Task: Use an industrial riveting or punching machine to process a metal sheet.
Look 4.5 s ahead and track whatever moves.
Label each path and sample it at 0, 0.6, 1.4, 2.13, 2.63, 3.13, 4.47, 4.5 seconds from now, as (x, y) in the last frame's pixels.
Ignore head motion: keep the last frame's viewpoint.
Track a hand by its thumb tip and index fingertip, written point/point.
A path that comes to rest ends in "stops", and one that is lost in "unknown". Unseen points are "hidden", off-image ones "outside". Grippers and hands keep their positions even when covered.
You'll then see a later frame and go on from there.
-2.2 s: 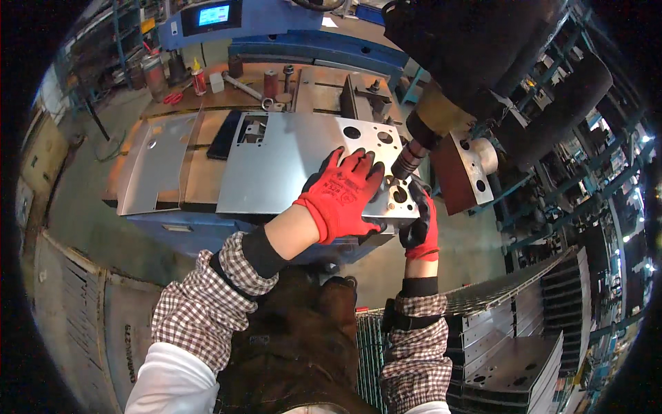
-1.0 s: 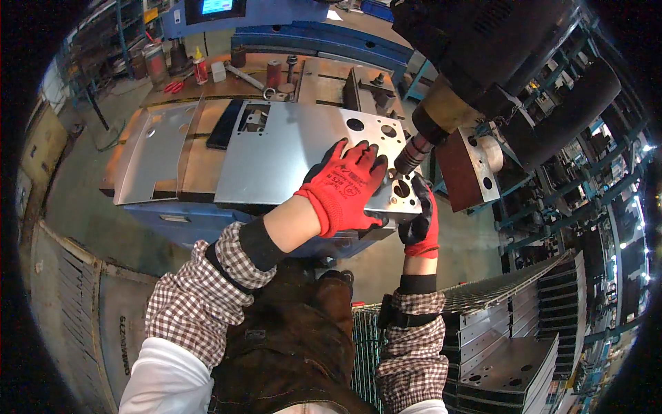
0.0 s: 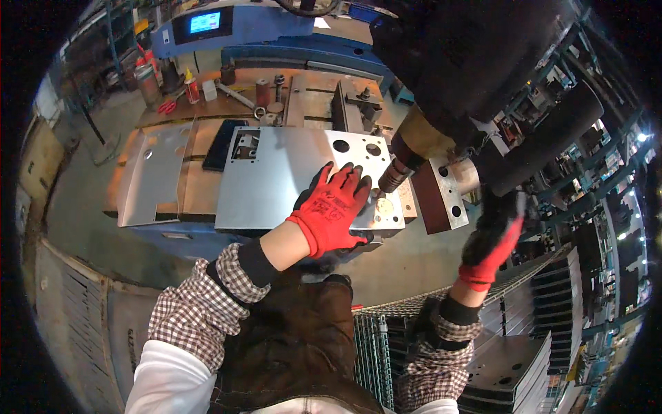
black machine head with spindle and handle: (465, 81) (474, 77) (468, 76) (470, 65) (462, 82) (482, 101) (491, 99) (491, 99)
right hand: (506, 212)/(504, 188) (529, 173)/(540, 140) (527, 155)/(534, 132) (512, 110)/(531, 73) (549, 104)/(533, 71) (562, 163)/(560, 111) (586, 163)/(580, 121) (589, 164)/(582, 122)

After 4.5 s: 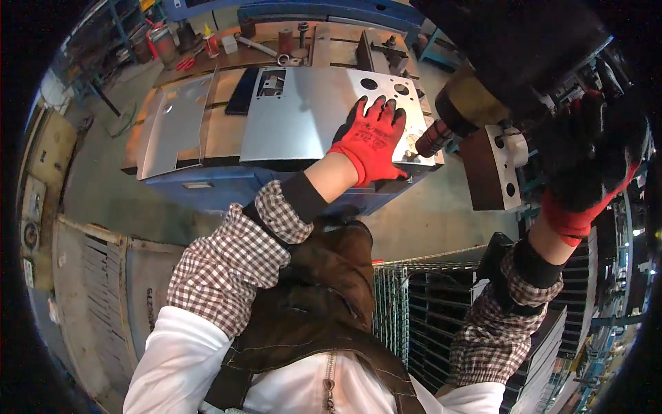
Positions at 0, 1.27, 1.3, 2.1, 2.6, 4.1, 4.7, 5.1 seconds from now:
black machine head with spindle and handle: (519, 52) (518, 30) (517, 30) (521, 39) (521, 39) (521, 39) (521, 39) (535, 38)
right hand: (612, 133)/(607, 93) (622, 115)/(622, 88) (622, 122)/(624, 96) (440, 155)/(443, 145) (434, 165)/(436, 161) (435, 163)/(431, 159) (523, 173)/(519, 153) (587, 163)/(601, 133)

